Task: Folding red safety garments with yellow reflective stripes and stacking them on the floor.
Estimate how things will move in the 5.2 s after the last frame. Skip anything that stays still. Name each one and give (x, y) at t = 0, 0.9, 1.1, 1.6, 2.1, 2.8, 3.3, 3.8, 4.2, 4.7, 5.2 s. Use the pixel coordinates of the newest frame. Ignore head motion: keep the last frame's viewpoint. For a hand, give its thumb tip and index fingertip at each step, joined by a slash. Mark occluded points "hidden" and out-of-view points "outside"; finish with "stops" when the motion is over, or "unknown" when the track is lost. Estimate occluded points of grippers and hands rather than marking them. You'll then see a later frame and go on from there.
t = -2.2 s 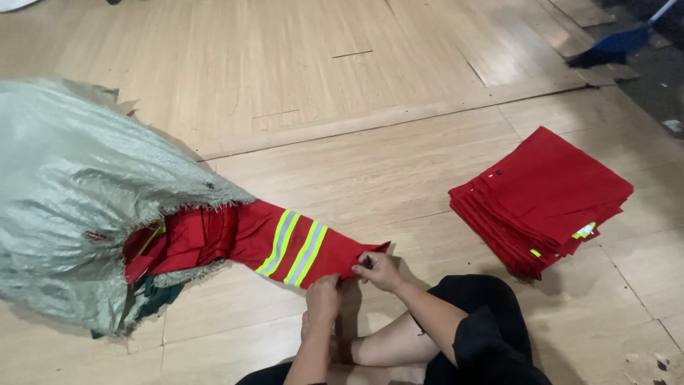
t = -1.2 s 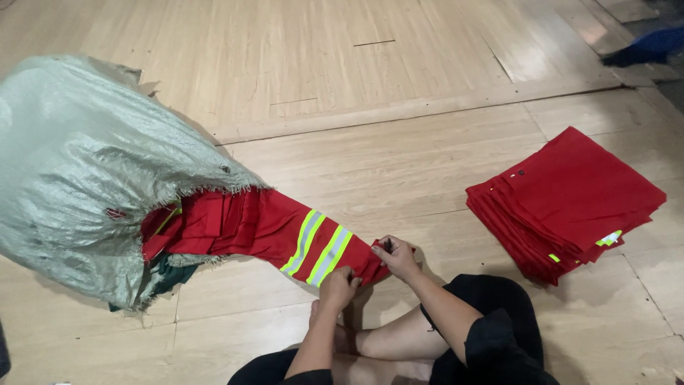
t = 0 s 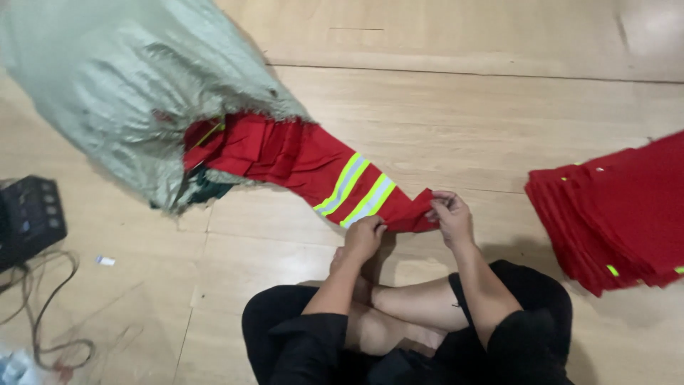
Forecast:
red safety trousers with reflective stripes: (318, 171) (332, 179) (358, 182) (380, 209) (386, 202) (387, 195) (412, 182) (409, 181) (409, 180) (422, 173) (408, 179)
small thread snips: (442, 201) (461, 210) (507, 196) (528, 194) (475, 205) (412, 219) hidden hidden hidden hidden hidden
left hand: (385, 226)/(382, 223) (370, 222)/(372, 221) (376, 222)/(372, 221) (391, 223)/(381, 229) (385, 227)/(382, 223) (366, 226)/(371, 223) (377, 236)/(371, 208) (382, 247)/(380, 235) (384, 254)/(380, 233) (354, 198)/(332, 182) (332, 200)/(305, 198)
right hand: (433, 201)/(434, 194) (448, 216)/(447, 211) (486, 193)/(495, 194) (511, 188)/(519, 183) (443, 194)/(441, 181) (402, 220)/(400, 213) (440, 191)/(439, 185) (441, 189)/(440, 183) (441, 188)/(441, 182) (469, 183)/(471, 177) (482, 182)/(492, 167)

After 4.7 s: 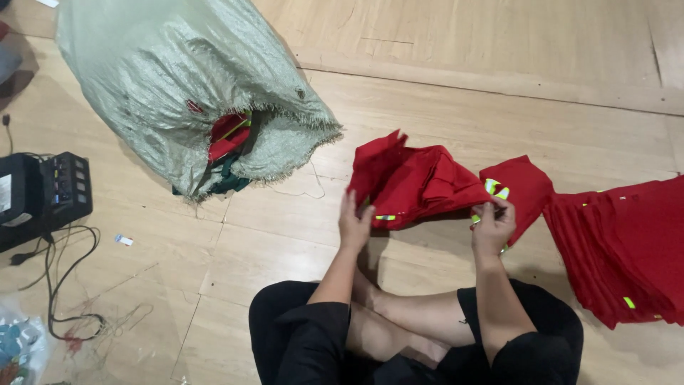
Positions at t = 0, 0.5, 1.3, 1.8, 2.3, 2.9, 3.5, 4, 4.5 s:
red safety trousers with reflective stripes: (444, 189) (428, 193) (426, 195) (427, 197) (425, 197) (424, 197) (423, 197) (428, 195) (435, 198)
small thread snips: hidden hidden hidden hidden (417, 233) (433, 227) (419, 234) hidden hidden
left hand: (373, 207)/(352, 189) (349, 207)/(323, 202) (383, 222)/(371, 213) (383, 208)/(373, 209) (407, 240)/(405, 221) (388, 222)/(392, 207) (396, 227)/(402, 211) (355, 212)/(339, 205) (344, 212)/(318, 217)
right hand: (491, 203)/(494, 198) (504, 204)/(515, 190) (438, 224)/(434, 211) (391, 256)/(381, 249) (402, 236)/(409, 220) (423, 222)/(422, 216) (403, 241)/(407, 218) (549, 213)/(559, 203) (439, 211)/(438, 210)

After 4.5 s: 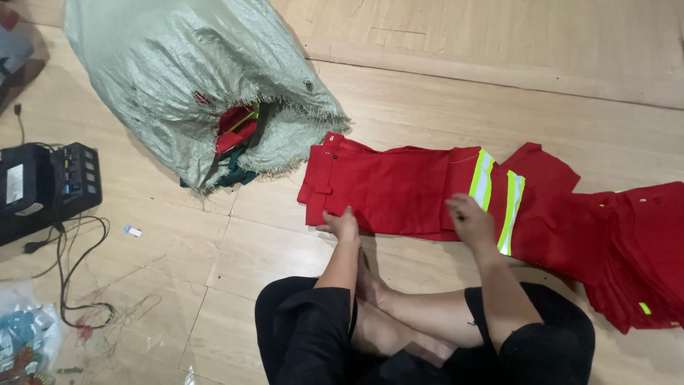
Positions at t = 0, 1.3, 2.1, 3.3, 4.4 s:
red safety trousers with reflective stripes: (444, 195) (412, 230) (412, 235) (413, 233) (403, 236)
small thread snips: hidden hidden hidden (462, 232) (427, 250)
left hand: (350, 207)/(324, 211) (404, 222)/(394, 213) (365, 202)/(368, 202) (417, 210)/(418, 209) (383, 237)/(380, 239)
right hand: (448, 208)/(446, 207) (404, 280)/(397, 280) (404, 279)/(399, 279) (453, 232)/(448, 227) (422, 250)/(425, 246)

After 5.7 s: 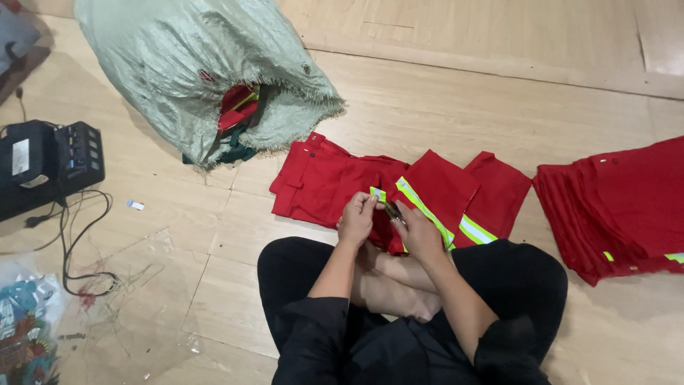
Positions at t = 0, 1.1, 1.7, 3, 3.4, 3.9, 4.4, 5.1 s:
small thread snips: (392, 212) (396, 211) (407, 222) (453, 211) (527, 199) outside (555, 186) (455, 218)
left hand: (374, 197)/(378, 198) (340, 186)/(345, 188) (393, 222)/(385, 223) (393, 224)/(392, 220) (395, 218)/(391, 216) (397, 219)/(392, 216) (403, 225)/(394, 218) (396, 224)/(390, 221)
right hand: (394, 222)/(398, 203) (395, 218)/(403, 207) (396, 222)/(405, 222) (456, 220)/(453, 217) (440, 219)/(436, 218) (659, 173)/(680, 170) (542, 193)/(549, 188) (453, 227)/(457, 224)

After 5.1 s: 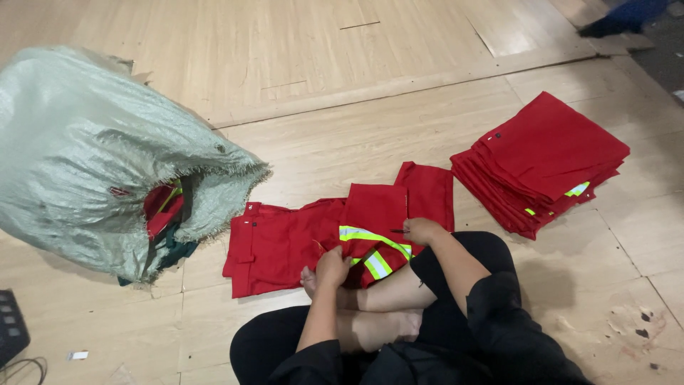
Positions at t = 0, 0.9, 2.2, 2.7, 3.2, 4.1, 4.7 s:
small thread snips: (401, 230) (371, 240) (373, 240) (370, 239) (371, 233) hidden hidden
left hand: (350, 259)/(344, 258) (356, 251)/(351, 238) (362, 248)/(358, 240) (363, 248)/(357, 237) (371, 251)/(364, 245) (343, 246)/(342, 247) (336, 239)/(333, 240)
right hand: (402, 238)/(405, 234) (360, 256)/(371, 247) (363, 255)/(369, 248) (361, 254)/(366, 246) (365, 245)/(366, 239) (373, 261)/(375, 257) (372, 247)/(371, 244)

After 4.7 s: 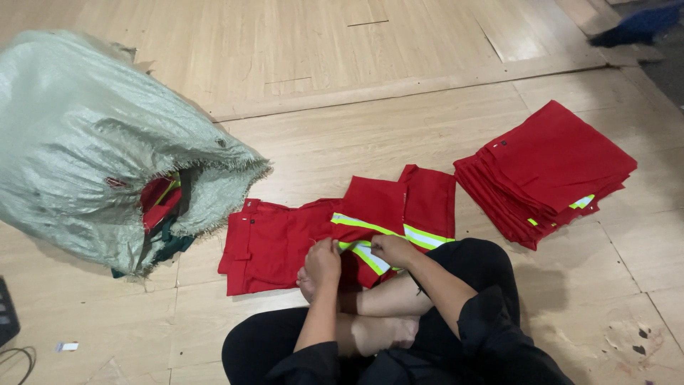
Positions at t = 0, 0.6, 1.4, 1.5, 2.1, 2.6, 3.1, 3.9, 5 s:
small thread snips: hidden (393, 215) (462, 225) stops
left hand: (334, 242)/(332, 242) (309, 235)/(307, 234) (316, 236)/(317, 234) (321, 235)/(322, 234) (331, 234)/(333, 235) (308, 231)/(310, 230) (344, 237)/(340, 246) (336, 240)/(334, 248) (308, 228)/(307, 228)
right hand: (371, 251)/(370, 249) (385, 216)/(384, 219) (372, 224)/(369, 217) (371, 240)/(365, 221) (364, 238)/(359, 219) (438, 208)/(426, 197) (414, 232)/(401, 224) (414, 202)/(396, 207) (379, 205)/(376, 194)

